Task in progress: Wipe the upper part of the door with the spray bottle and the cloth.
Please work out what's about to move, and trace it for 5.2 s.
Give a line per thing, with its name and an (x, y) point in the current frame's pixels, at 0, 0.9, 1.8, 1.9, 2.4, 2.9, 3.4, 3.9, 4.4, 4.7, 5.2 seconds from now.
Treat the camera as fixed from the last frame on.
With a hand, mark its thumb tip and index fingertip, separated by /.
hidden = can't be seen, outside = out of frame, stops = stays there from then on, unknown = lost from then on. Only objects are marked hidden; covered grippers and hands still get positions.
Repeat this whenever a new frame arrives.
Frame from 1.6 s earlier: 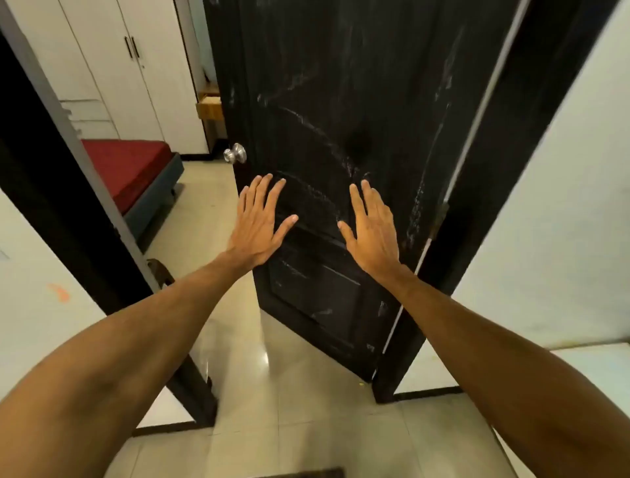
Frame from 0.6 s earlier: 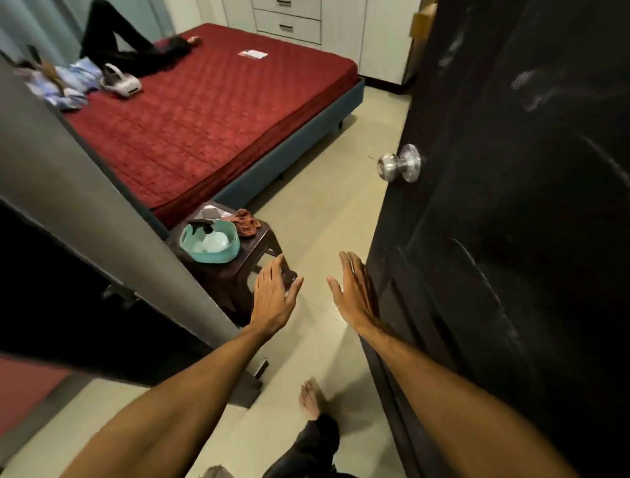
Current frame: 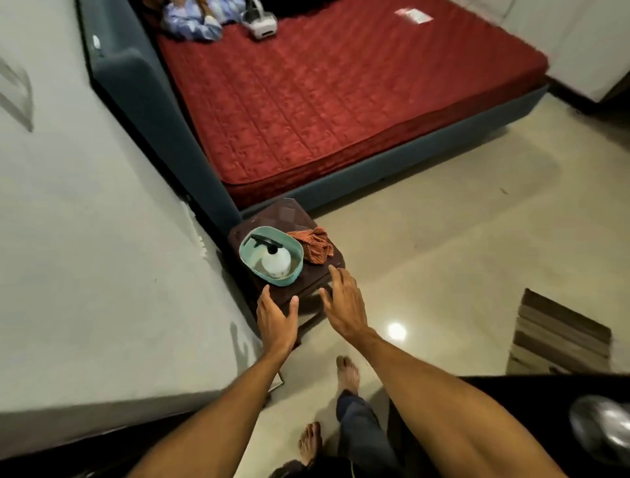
white spray bottle with black trigger: (274, 257) (274, 251) (304, 271) (311, 282) (346, 353) (388, 447) outside hidden hidden hidden hidden
orange checkered cloth: (314, 244) (309, 235) (330, 250) (337, 263) (381, 352) outside outside hidden hidden hidden hidden
left hand: (294, 297)/(266, 287) (277, 248)/(250, 244) (304, 247)/(297, 243) (313, 259)/(309, 253) (363, 318)/(362, 320) (441, 424)/(431, 425) outside unknown
right hand: (322, 288)/(333, 265) (308, 256)/(299, 238) (338, 256)/(339, 241) (344, 270)/(347, 255) (390, 364)/(394, 345) outside outside unknown

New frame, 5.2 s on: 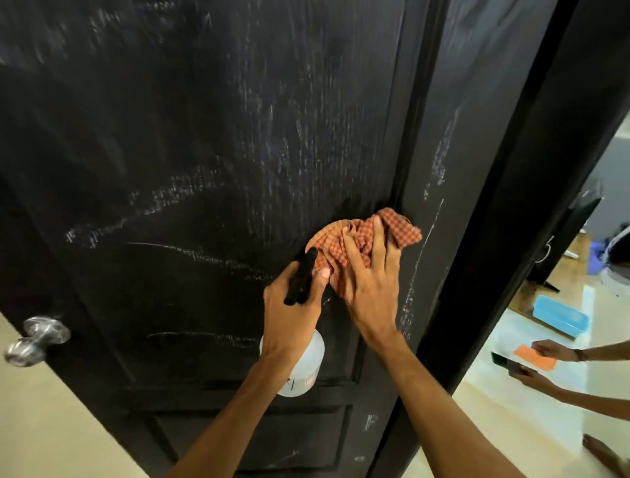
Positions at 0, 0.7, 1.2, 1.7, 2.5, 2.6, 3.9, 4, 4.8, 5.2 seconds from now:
white spray bottle with black trigger: (297, 347) (292, 316) (275, 304) (249, 285) (202, 266) (200, 266) (268, 243) (279, 244) (253, 217) (214, 200)
orange checkered cloth: (358, 244) (375, 202) (363, 224) (336, 137) (318, 97) (300, 133) (402, 143) (393, 184) (356, 158) (321, 123)
black wooden door with chalk marks: (246, 227) (254, 206) (249, 199) (244, 189) (242, 177) (247, 175) (281, 168) (286, 166) (292, 149) (271, 139)
left hand: (325, 269)/(322, 280) (327, 236)/(321, 248) (304, 220)/(299, 240) (277, 193)/(273, 214) (225, 173)/(223, 198) (222, 174)/(219, 199) (308, 173)/(302, 188) (323, 174)/(315, 188) (298, 147)/(288, 165) (247, 127)/(245, 148)
right hand: (346, 256)/(351, 226) (358, 216)/(375, 181) (349, 244)/(361, 203) (329, 156)/(333, 105) (313, 121)/(317, 62) (287, 162)/(287, 111) (389, 163)/(404, 125) (377, 202)/(391, 166) (344, 173)/(353, 135) (320, 142)/(317, 95)

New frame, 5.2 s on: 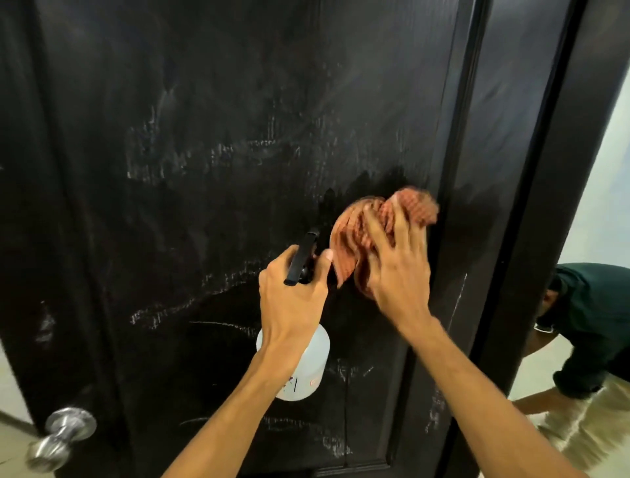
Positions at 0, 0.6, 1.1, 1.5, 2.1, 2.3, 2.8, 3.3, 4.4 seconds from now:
white spray bottle with black trigger: (298, 345) (188, 345) (178, 324) (157, 305) (81, 268) (82, 258) (97, 246) (62, 225) (79, 212)
orange checkered cloth: (377, 229) (283, 244) (270, 172) (256, 151) (178, 166) (176, 164) (169, 149) (121, 122) (171, 124)
black wooden door with chalk marks: (271, 241) (257, 222) (262, 222) (256, 214) (229, 195) (230, 192) (229, 185) (192, 176) (206, 170)
left hand: (329, 248)/(322, 270) (222, 238)/(217, 260) (212, 221)/(204, 240) (185, 211)/(179, 231) (112, 186)/(108, 203) (112, 181)/(107, 197) (113, 174)/(115, 188) (80, 158)/(80, 168) (96, 146)/(99, 159)
right hand: (372, 246)/(373, 204) (283, 265)/(272, 224) (270, 188)/(260, 145) (255, 166)/(244, 122) (189, 181)/(165, 143) (184, 182)/(163, 146) (180, 159)/(159, 130) (125, 134)/(113, 104) (176, 139)/(163, 98)

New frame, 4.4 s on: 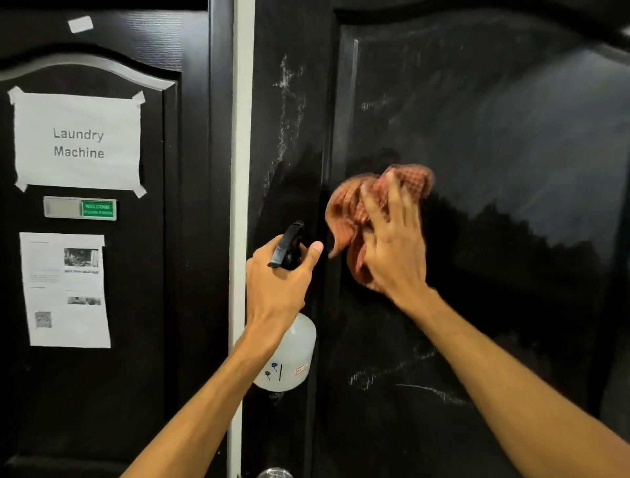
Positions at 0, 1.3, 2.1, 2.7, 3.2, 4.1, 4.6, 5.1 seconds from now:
white spray bottle with black trigger: (287, 335) (421, 304) (259, 257) (246, 196) (241, 148) (238, 44) (287, 36) (347, 66)
orange checkered cloth: (372, 210) (489, 205) (308, 127) (314, 52) (289, 43) outside outside outside
black wooden door with chalk marks: (443, 266) (459, 258) (412, 221) (402, 195) (404, 162) (403, 141) (436, 145) (449, 158)
left hand: (318, 242)/(309, 257) (453, 217)/(439, 235) (291, 166)/(283, 177) (276, 103)/(268, 100) (270, 43)/(262, 58) outside outside outside
right hand: (372, 226)/(370, 182) (496, 210)/(504, 175) (303, 156)/(296, 115) (316, 71)/(310, 26) (292, 67)/(278, 27) outside outside (422, 9)/outside

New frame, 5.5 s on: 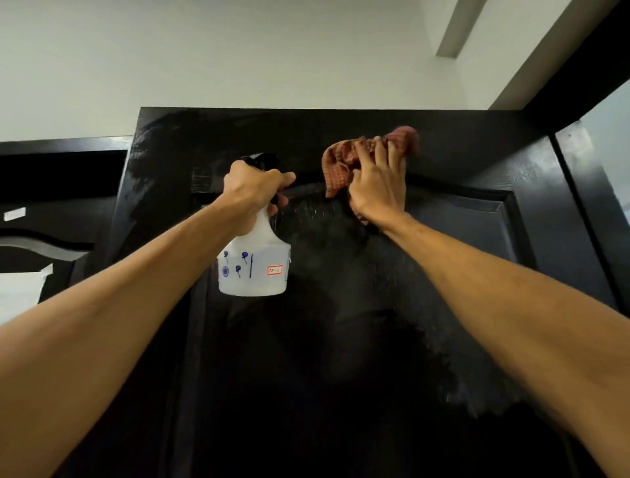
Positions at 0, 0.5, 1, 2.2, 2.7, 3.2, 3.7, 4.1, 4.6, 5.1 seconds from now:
white spray bottle with black trigger: (255, 248) (312, 215) (385, 194) (368, 187) (281, 191) (362, 210) (447, 224) (448, 216) (339, 241) (190, 212)
orange checkered cloth: (364, 160) (380, 158) (474, 142) (403, 145) (364, 136) (447, 157) (519, 162) (515, 130) (436, 151) (314, 139)
black wooden door with chalk marks: (349, 315) (348, 306) (382, 290) (378, 286) (351, 290) (366, 307) (396, 301) (388, 288) (383, 302) (312, 291)
left hand: (291, 172)/(282, 179) (347, 150)/(342, 153) (434, 140)/(424, 149) (416, 136)/(406, 136) (330, 134)/(320, 136) (411, 147)/(397, 154) (497, 165)/(485, 173) (492, 160)/(482, 167) (379, 185)/(371, 189) (226, 148)/(214, 156)
right hand: (357, 170)/(361, 141) (387, 170)/(377, 144) (480, 155)/(476, 127) (407, 160)/(392, 137) (370, 142)/(358, 115) (443, 176)/(436, 146) (519, 174)/(512, 146) (514, 141)/(511, 116) (432, 174)/(422, 147) (309, 147)/(309, 121)

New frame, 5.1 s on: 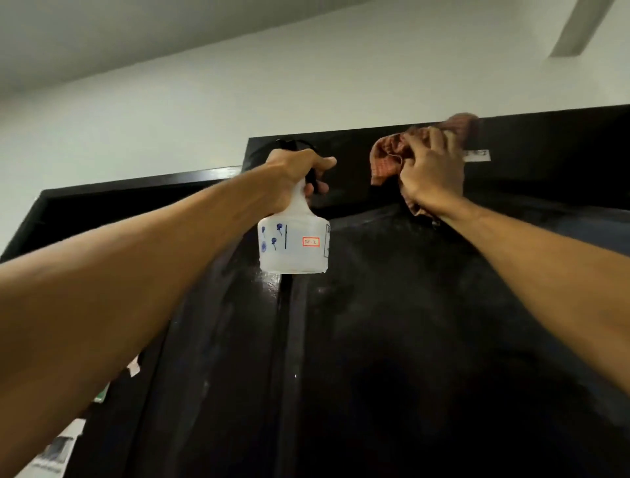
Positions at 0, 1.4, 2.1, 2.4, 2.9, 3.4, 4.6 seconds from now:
white spray bottle with black trigger: (294, 228) (290, 238) (535, 296) (611, 293) (390, 277) (233, 297) (250, 320)
orange checkered cloth: (417, 153) (356, 193) outside outside (535, 193) (324, 223) (352, 221)
black wooden door with chalk marks: (413, 320) (441, 340) (480, 368) (468, 362) (482, 360) (431, 354) (463, 375)
left hand: (333, 164)/(321, 172) (335, 175)/(321, 182) (604, 219)/(582, 229) outside (434, 206)/(421, 211) (280, 224)/(268, 230) (302, 242)/(293, 250)
right hand: (412, 161)/(411, 135) (365, 201)/(351, 175) outside outside (513, 205)/(519, 177) (318, 240)/(319, 221) (354, 233)/(352, 214)

